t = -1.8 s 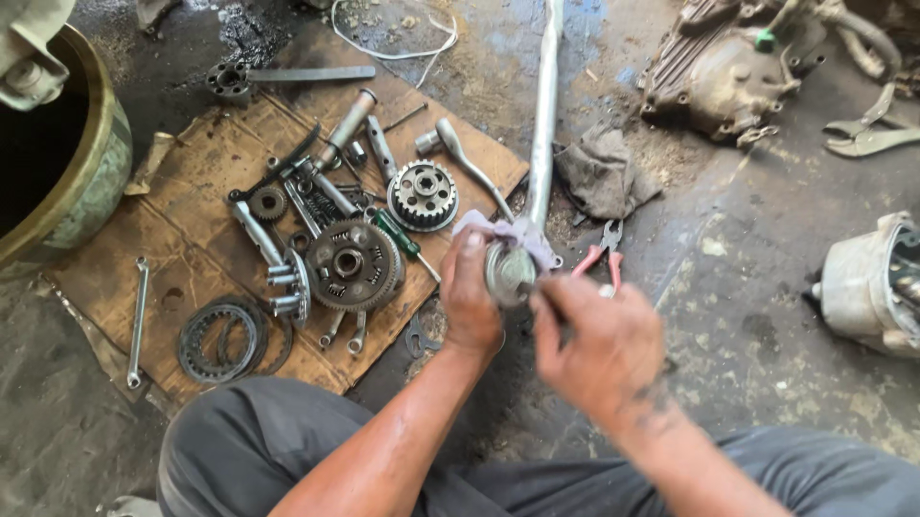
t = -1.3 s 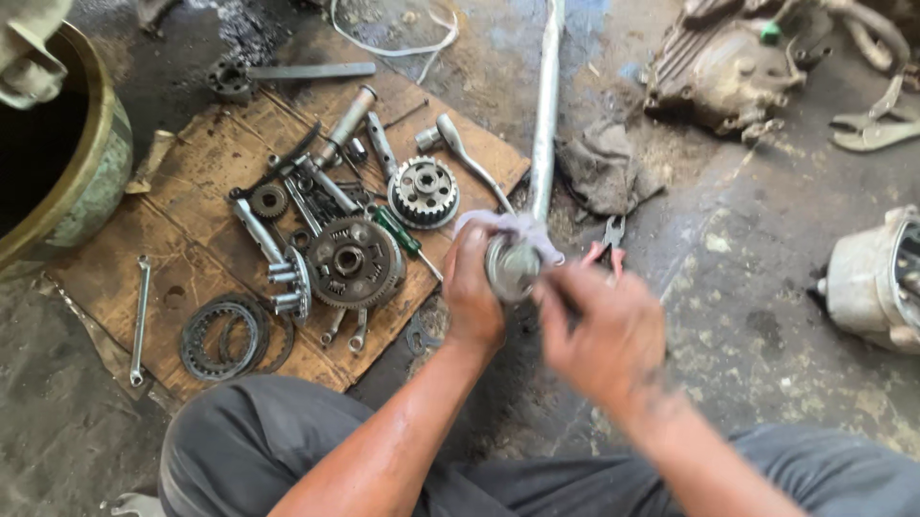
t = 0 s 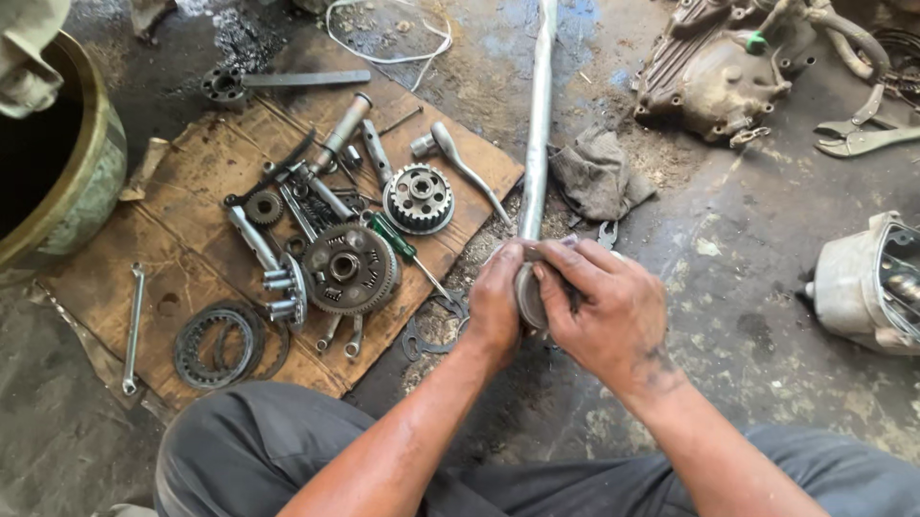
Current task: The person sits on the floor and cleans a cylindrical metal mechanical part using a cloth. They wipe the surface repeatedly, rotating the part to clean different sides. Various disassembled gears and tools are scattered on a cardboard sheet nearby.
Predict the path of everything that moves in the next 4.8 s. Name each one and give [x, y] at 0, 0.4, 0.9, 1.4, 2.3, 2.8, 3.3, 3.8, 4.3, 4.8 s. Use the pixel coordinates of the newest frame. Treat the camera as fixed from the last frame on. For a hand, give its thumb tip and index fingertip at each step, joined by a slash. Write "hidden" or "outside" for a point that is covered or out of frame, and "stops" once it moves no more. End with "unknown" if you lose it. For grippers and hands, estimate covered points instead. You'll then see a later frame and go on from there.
round metal piston: [530, 294] [465, 242] [482, 250] [514, 288] [525, 298] [519, 306] [518, 295] [515, 294] [512, 301] [505, 289]
light purple cloth: [529, 247] [513, 246] [517, 258] [537, 254] [517, 251] [505, 252] [508, 250] [480, 258] [523, 260] [519, 251]
left hand: [507, 250]/[537, 254] [425, 197]/[469, 206] [431, 202]/[476, 212] [493, 250]/[522, 259] [514, 261]/[538, 268] [514, 252]/[535, 263] [506, 255]/[530, 262] [495, 257]/[516, 267] [490, 272]/[514, 276] [480, 258]/[507, 260]
right hand: [537, 265]/[539, 241] [560, 386]/[558, 375] [547, 291]/[548, 279] [524, 308]/[533, 299] [532, 269]/[537, 261] [524, 277]/[531, 271] [530, 260]/[538, 264] [535, 263]/[545, 263] [532, 276]/[544, 279] [532, 285]/[540, 287]

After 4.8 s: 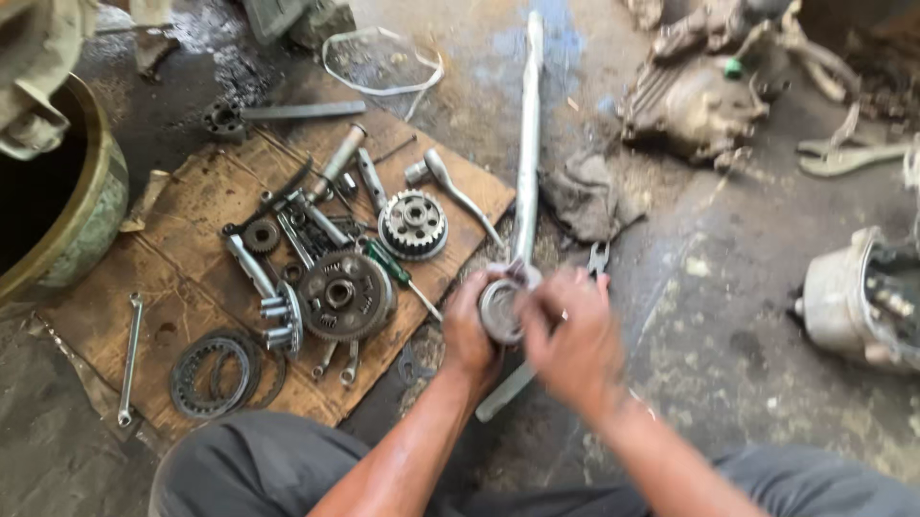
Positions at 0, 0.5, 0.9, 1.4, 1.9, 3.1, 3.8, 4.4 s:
round metal piston: [502, 310] [504, 298] [514, 308] [504, 314] [503, 299] [496, 293] [495, 300] [461, 264]
light purple cloth: [515, 273] [525, 266] [525, 267] [518, 275] [513, 260] [505, 255] [520, 267] [503, 257]
flat steel scraper blade: [503, 393] [503, 393] [503, 393] [503, 393] [503, 393] [503, 393] [503, 393] [503, 414]
left hand: [477, 280]/[503, 281] [484, 267]/[514, 272] [489, 287]/[514, 286] [485, 282]/[512, 288] [484, 269]/[511, 268] [468, 255]/[499, 256] [468, 257]/[496, 249] [428, 229]/[462, 225]
right hand: [527, 306]/[535, 309] [521, 328]/[520, 327] [529, 288]/[534, 282] [524, 319]/[518, 317] [527, 313]/[517, 311] [518, 317]/[511, 311] [512, 322]/[515, 315] [514, 406]/[494, 374]

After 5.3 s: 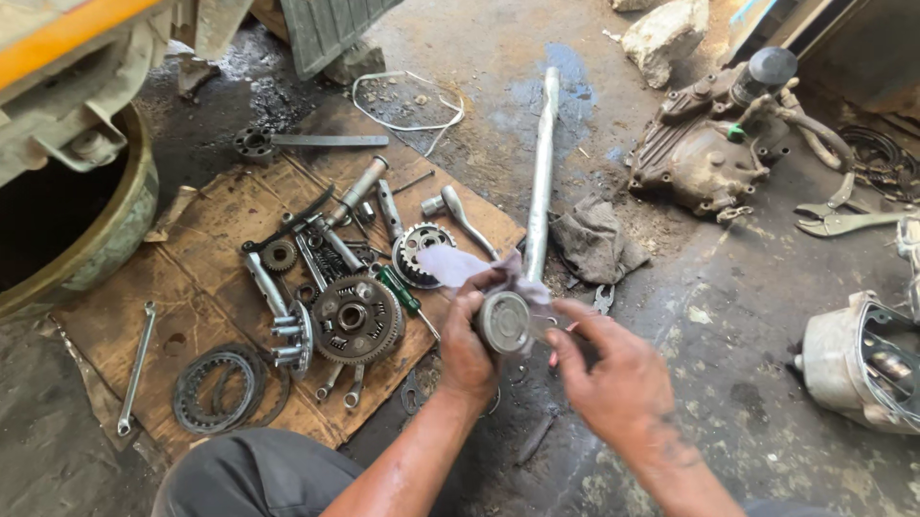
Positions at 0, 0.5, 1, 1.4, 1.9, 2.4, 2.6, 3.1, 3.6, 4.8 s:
light purple cloth: [482, 270] [512, 290] [503, 288] [496, 291] [495, 289] [509, 288] [524, 294] [526, 297] [522, 296] [514, 301]
flat steel scraper blade: [543, 329] [515, 324] [519, 322] [515, 334] [515, 333] [555, 310] [566, 326] [540, 333] [536, 335] [529, 347]
left hand: [476, 296]/[501, 273] [461, 287]/[492, 284] [458, 292]/[488, 287] [459, 291]/[489, 283] [459, 293]/[491, 287] [452, 288]/[494, 289] [445, 280]/[493, 285] [463, 291]/[500, 295] stops
right hand: [557, 331]/[563, 298] [527, 334]/[525, 304] [530, 334]/[529, 303] [524, 342]/[523, 309] [527, 342]/[528, 313] [550, 315]/[561, 281] [559, 339]/[569, 338] [542, 341]/[547, 345] [543, 341]/[548, 347] [525, 352]/[525, 370]

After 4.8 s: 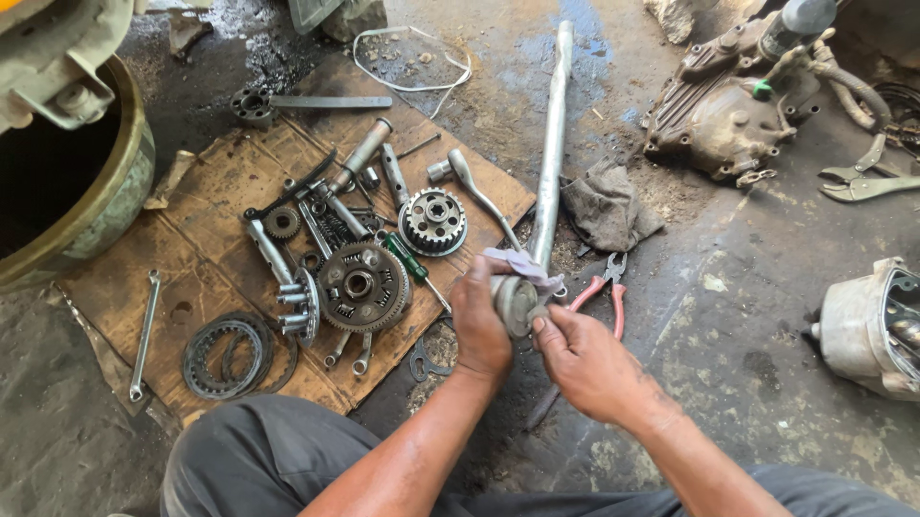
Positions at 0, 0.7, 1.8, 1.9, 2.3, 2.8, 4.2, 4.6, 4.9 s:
round metal piston: [515, 304] [512, 296] [506, 295] [508, 295] [518, 303] [516, 297] [531, 304] [537, 295] [549, 307]
light purple cloth: [523, 267] [526, 256] [531, 260] [529, 260] [527, 259] [541, 264] [536, 262] [566, 288] [569, 269]
flat steel scraper blade: [539, 314] [540, 306] [535, 321] [536, 321] [584, 443] [595, 430] [550, 276] [588, 284] [580, 286]
left hand: [466, 255]/[508, 264] [463, 247]/[508, 259] [458, 249]/[497, 254] [459, 248]/[501, 255] [489, 253]/[528, 272] [493, 248]/[528, 253] [501, 258]/[530, 268] [509, 247]/[551, 266] [531, 254]/[558, 277]
right hand: [534, 320]/[534, 338] [545, 307]/[542, 345] [535, 312]/[525, 347] [536, 311]/[526, 347] [540, 315]/[531, 350] [546, 308]/[535, 343] [555, 292]/[549, 273] [598, 301]/[595, 272] [584, 299]/[597, 297]

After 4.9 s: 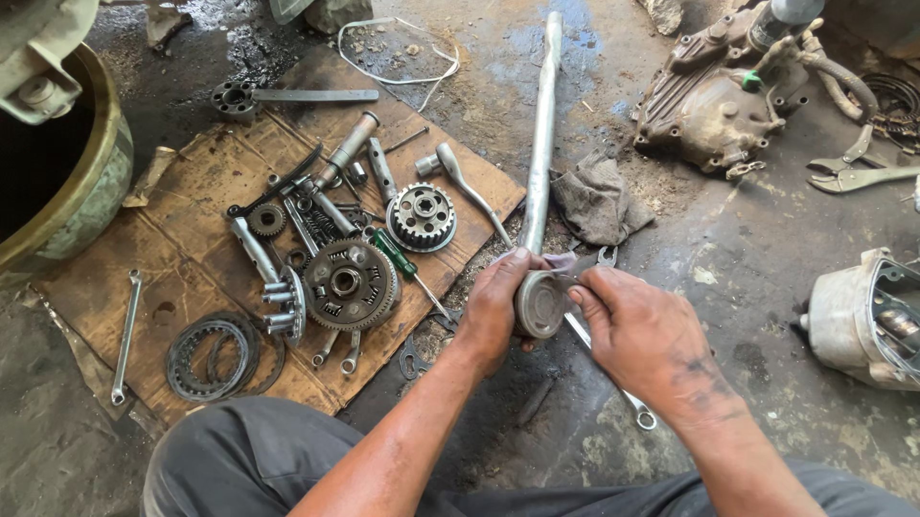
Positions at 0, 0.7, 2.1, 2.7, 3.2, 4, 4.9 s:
round metal piston: [539, 303] [542, 308] [524, 319] [533, 298] [540, 298] [534, 302] [540, 307]
light purple cloth: [559, 264] [515, 253] [535, 369] [547, 258] [517, 259] [523, 263] [537, 265]
flat steel scraper blade: [571, 281] [557, 297] [556, 285] [561, 282] [552, 280] stops
left hand: [520, 250]/[549, 273] [538, 266]/[548, 281] [518, 269]/[540, 295] [509, 254]/[538, 267] [521, 257]/[538, 266] [512, 258]/[534, 280] [522, 264]/[540, 283]
right hand: [575, 295]/[588, 292] [558, 307]/[547, 324] [545, 306]/[554, 293] [563, 298]/[571, 297] [557, 304]/[567, 303] [557, 299]/[569, 291] [556, 302]/[566, 299]

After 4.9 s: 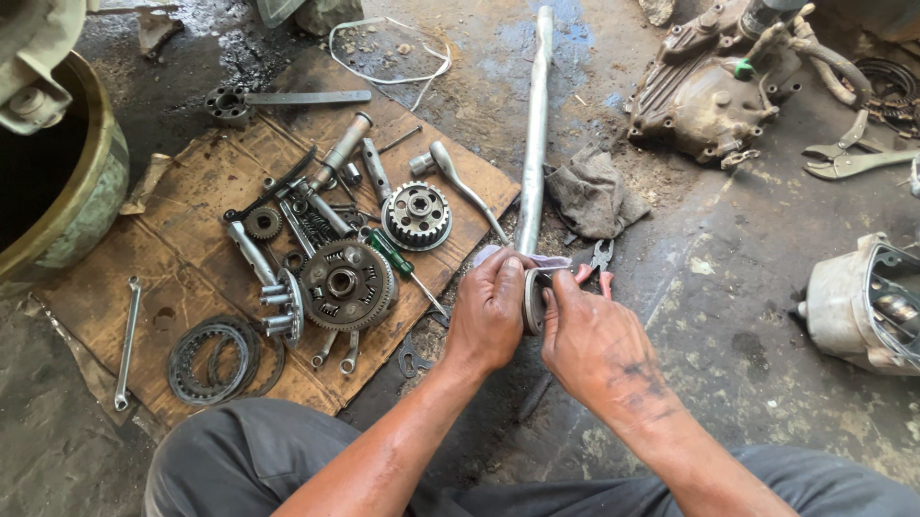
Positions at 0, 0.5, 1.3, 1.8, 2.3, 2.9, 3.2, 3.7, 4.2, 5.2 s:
round metal piston: [533, 302] [526, 370] [527, 303] [527, 303] [506, 279] [517, 299] [519, 304] [522, 303] [504, 287] [507, 298]
light purple cloth: [529, 260] [532, 420] [554, 266] [554, 269] [559, 291] [527, 257] [525, 257] [538, 258] [552, 308] [513, 253]
flat steel scraper blade: [545, 279] [548, 279] [553, 280] [549, 275] [593, 308] [662, 360] [666, 338] [679, 314] hidden hidden
left hand: [514, 259]/[533, 278] [528, 303]/[547, 345] [511, 249]/[543, 272] [515, 252]/[544, 279] [474, 236]/[515, 244] [499, 259]/[532, 264] [496, 256]/[529, 267] [505, 254]/[538, 271] [486, 248]/[517, 252] [483, 260]/[504, 256]
right hand: [549, 296]/[559, 293] [543, 316]/[523, 305] [563, 296]/[570, 284] [565, 296]/[560, 280] [597, 297]/[597, 294] [541, 290]/[541, 279] [539, 287]/[534, 268] [549, 286]/[537, 268] [574, 266]/[571, 255] [519, 300]/[524, 294]

